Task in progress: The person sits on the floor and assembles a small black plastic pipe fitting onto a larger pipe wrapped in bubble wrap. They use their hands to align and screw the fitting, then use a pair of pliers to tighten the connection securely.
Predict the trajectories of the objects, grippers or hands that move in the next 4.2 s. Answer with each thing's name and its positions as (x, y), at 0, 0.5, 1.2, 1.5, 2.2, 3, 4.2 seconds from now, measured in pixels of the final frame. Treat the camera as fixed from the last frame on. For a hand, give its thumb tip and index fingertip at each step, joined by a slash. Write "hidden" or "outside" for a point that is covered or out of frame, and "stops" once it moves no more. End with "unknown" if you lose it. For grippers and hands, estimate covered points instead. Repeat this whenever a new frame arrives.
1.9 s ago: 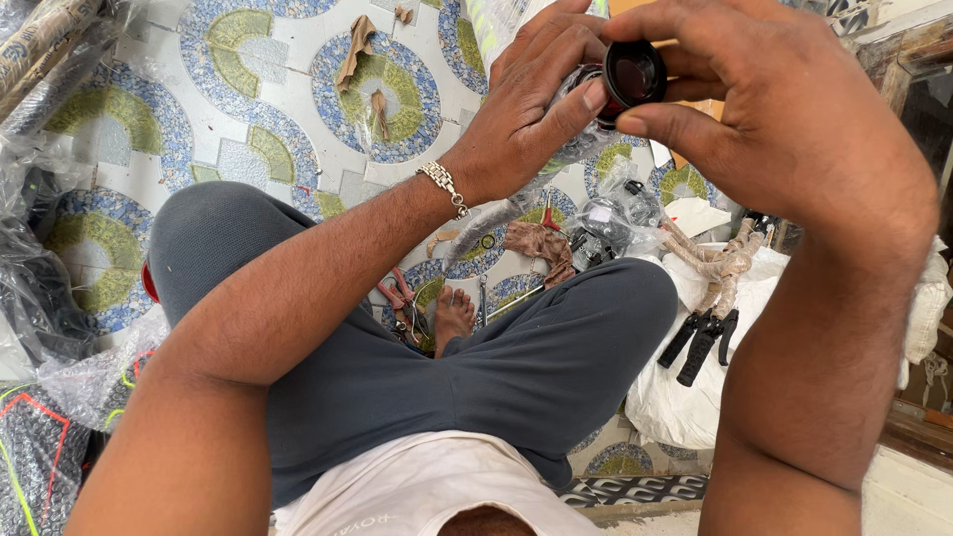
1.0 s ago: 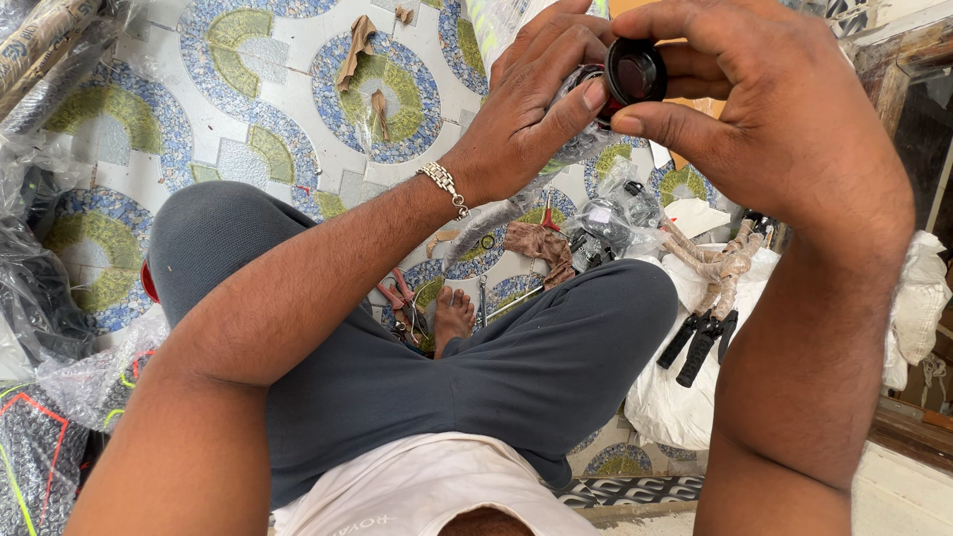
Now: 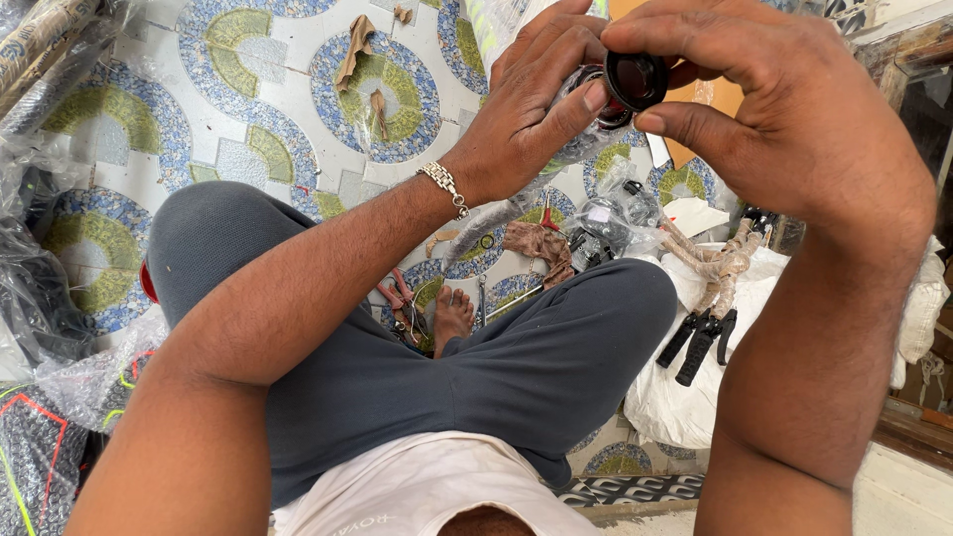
left hand: (592, 101)/(611, 72) (592, 100)/(611, 71) (599, 103)/(618, 48) (593, 105)/(618, 44) (593, 103)/(608, 78) (596, 100)/(607, 83) (595, 102)/(613, 63)
right hand: (635, 126)/(613, 36) (631, 129)/(609, 41) (635, 146)/(610, 48) (620, 136)/(606, 50) (616, 129)/(624, 42) (609, 124)/(631, 36) (617, 132)/(613, 40)

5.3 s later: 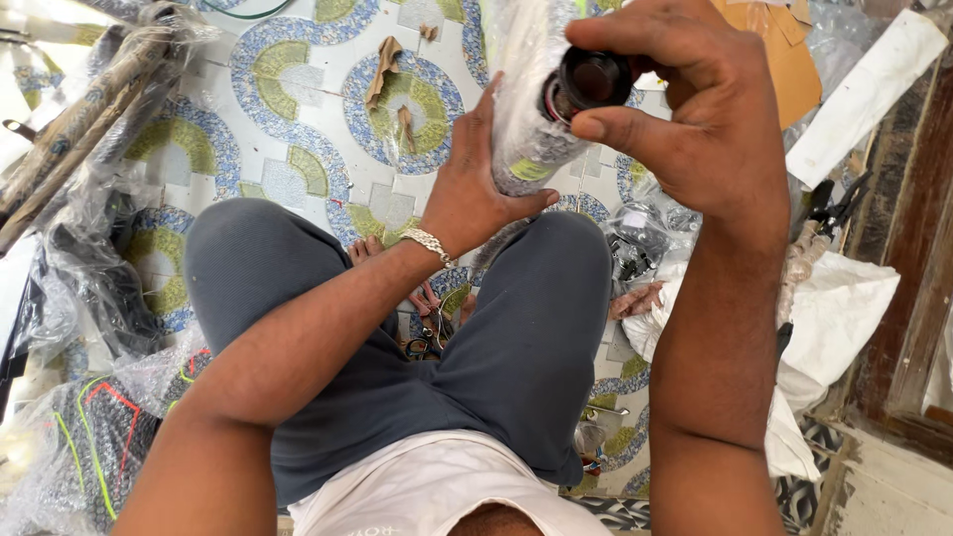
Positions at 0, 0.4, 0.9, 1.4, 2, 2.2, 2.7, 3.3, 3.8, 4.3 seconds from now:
black threaded ring fitting: (596, 77) (596, 83) (598, 73) (607, 77) (608, 81) (593, 74) (602, 88) (601, 110) (595, 106) (613, 114)
bubble-wrapped tubular frame: (533, 131) (531, 133) (531, 125) (542, 121) (534, 126) (538, 127) (545, 132) (542, 149) (539, 144) (552, 140)
left hand: (553, 204)/(490, 81) (548, 201)/(487, 79) (542, 192)/(487, 78) (543, 195)/(488, 85) (556, 206)/(501, 76) (578, 172)/(559, 41) (603, 155)/(596, 39) (596, 171)/(605, 70) (578, 183)/(599, 63) (601, 181)/(616, 64)
right hand: (575, 130)/(587, 41) (552, 134)/(601, 37) (542, 108)/(609, 44) (579, 104)/(569, 69) (556, 68)/(583, 44) (554, 109)/(562, 45) (554, 90)/(564, 69) (551, 108)/(584, 75) (541, 111)/(558, 86) (595, 160)/(590, 80)

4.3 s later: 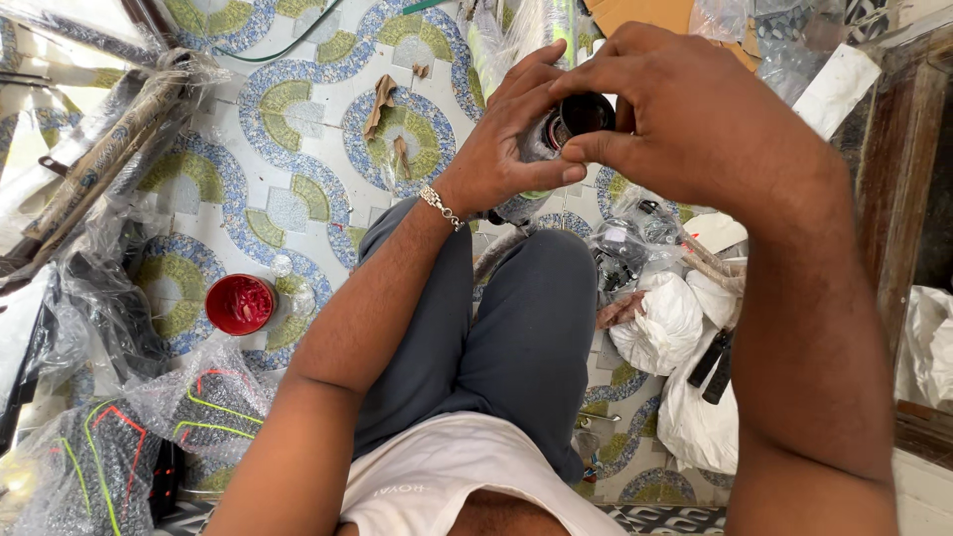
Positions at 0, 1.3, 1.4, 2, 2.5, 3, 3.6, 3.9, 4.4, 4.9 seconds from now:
bubble-wrapped tubular frame: (539, 144) (557, 134) (555, 135) (556, 135) (556, 134) (551, 130) (553, 147) stops
left hand: (582, 176)/(587, 83) (595, 161)/(595, 78) (596, 160)/(595, 83) (597, 158)/(597, 77) (593, 154)/(591, 77) (588, 150)/(588, 76) (573, 130)/(587, 91) stops
right hand: (575, 153)/(567, 90) (599, 147)/(551, 87) (597, 150)/(554, 87) (592, 152)/(560, 83) (593, 149)/(579, 75) (586, 153)/(556, 76) (595, 146)/(561, 78) (593, 148)/(559, 80) (587, 149)/(580, 73) (582, 152)/(559, 70)

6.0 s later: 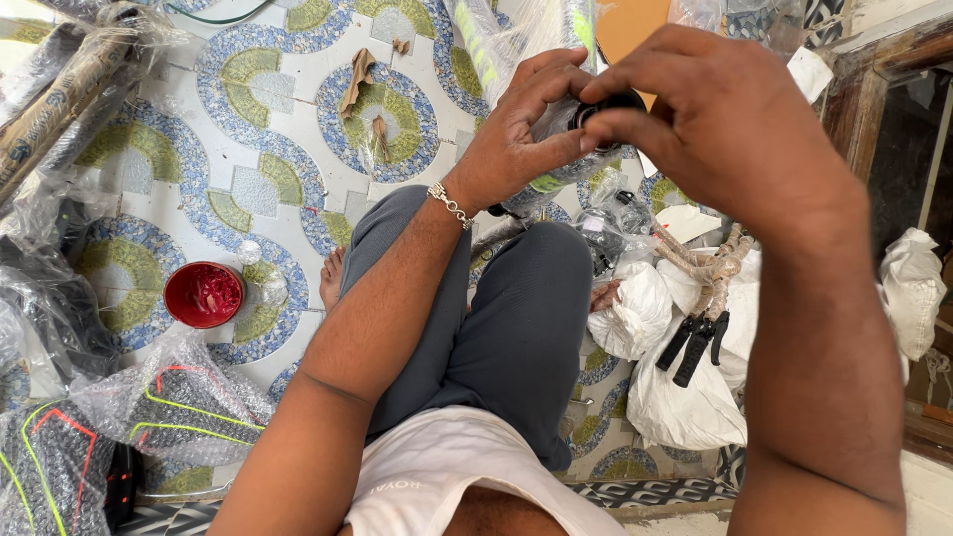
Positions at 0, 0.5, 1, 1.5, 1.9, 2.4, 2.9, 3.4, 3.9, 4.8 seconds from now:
black threaded ring fitting: (619, 113) (619, 115) (618, 111) (609, 119) (612, 104) (620, 112) (609, 102) (587, 101) (575, 97) (594, 103)
bubble-wrapped tubular frame: (557, 137) (557, 135) (554, 131) (545, 148) (548, 142) (525, 123) (529, 144) (518, 149) (521, 134) (524, 147)
left hand: (586, 144)/(594, 94) (584, 145)/(593, 86) (578, 142)/(589, 86) (536, 90)/(540, 29) (551, 104)/(542, 31) (522, 161)/(481, 105) (514, 220)/(478, 199) (498, 242)/(458, 174) (558, 192)/(523, 14) (530, 180)/(558, 61)
right hand: (595, 131)/(596, 86) (611, 165)/(585, 93) (604, 157)/(600, 90) (571, 130)/(565, 110) (576, 94)/(576, 82) (590, 82)/(599, 79) (567, 98)/(569, 96) (549, 108)/(551, 92) (542, 103)/(538, 81) (552, 117)/(560, 75)

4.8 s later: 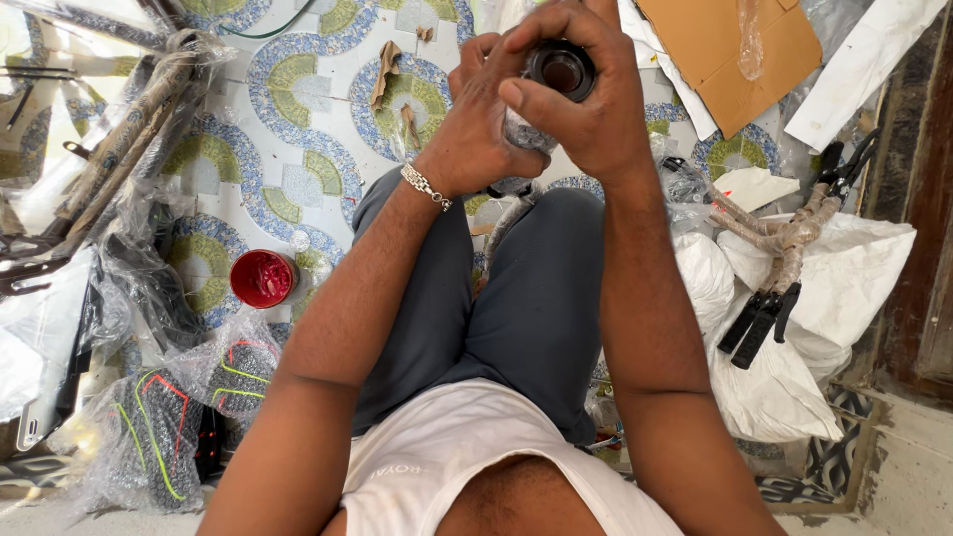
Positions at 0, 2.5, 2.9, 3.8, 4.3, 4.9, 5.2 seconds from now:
black threaded ring fitting: (560, 71) hidden (590, 69) stops
bubble-wrapped tubular frame: (524, 127) (561, 105) (556, 116) (538, 116) (549, 124) (534, 123) (549, 123)
left hand: (536, 160)/(547, 35) (575, 144)/(575, 51) (566, 158)/(572, 43) (585, 139)/(573, 30) (572, 158)/(573, 31) (581, 151)/(576, 42) (563, 162)/(569, 36)

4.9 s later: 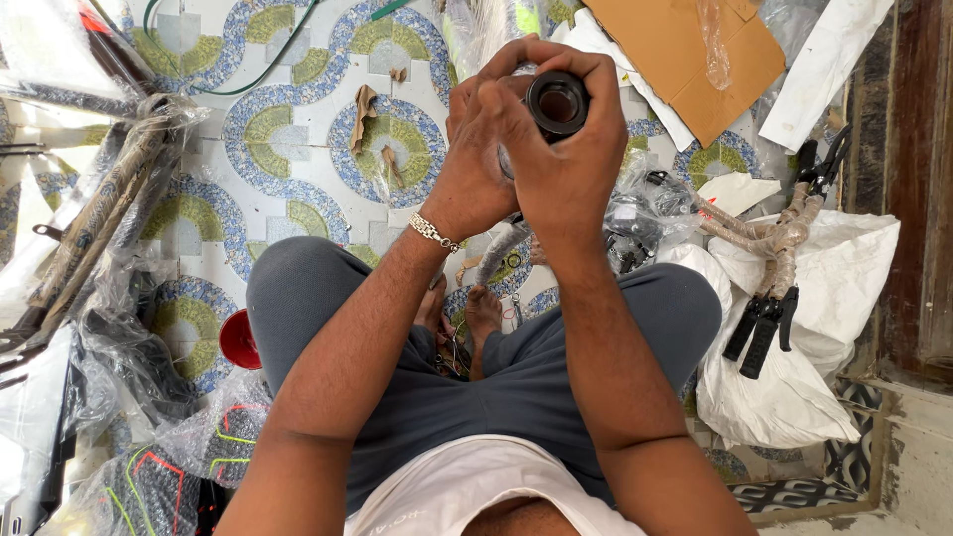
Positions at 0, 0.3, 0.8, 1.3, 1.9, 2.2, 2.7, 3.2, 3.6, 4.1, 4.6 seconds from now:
black threaded ring fitting: (557, 104) (562, 101) (558, 98) (563, 94) (562, 83) (560, 92) (564, 87) (566, 96) stops
bubble-wrapped tubular frame: (509, 153) (525, 151) (520, 145) (531, 145) (533, 142) (538, 140) (540, 140) (540, 141) (535, 142) (521, 145) (521, 143)
left hand: (561, 176)/(544, 71) (543, 188)/(535, 65) (540, 183)/(537, 82) (542, 184)/(547, 66) (541, 185)/(550, 75) (546, 185)/(550, 83) (543, 185)/(552, 85) (547, 186)/(550, 90) (554, 186)/(550, 89) (566, 166)/(556, 90) (562, 172)/(556, 85)
right hand: (497, 98)/(536, 77) (525, 116)/(523, 71) (532, 141)/(554, 51) (542, 140)/(533, 76) (499, 114)/(567, 14) (537, 91)/(556, 24) (559, 117)/(605, 57) (634, 51)/(610, 12) (692, 69)/(596, 25) (745, 101)/(664, 45) (739, 115)/(668, 49)

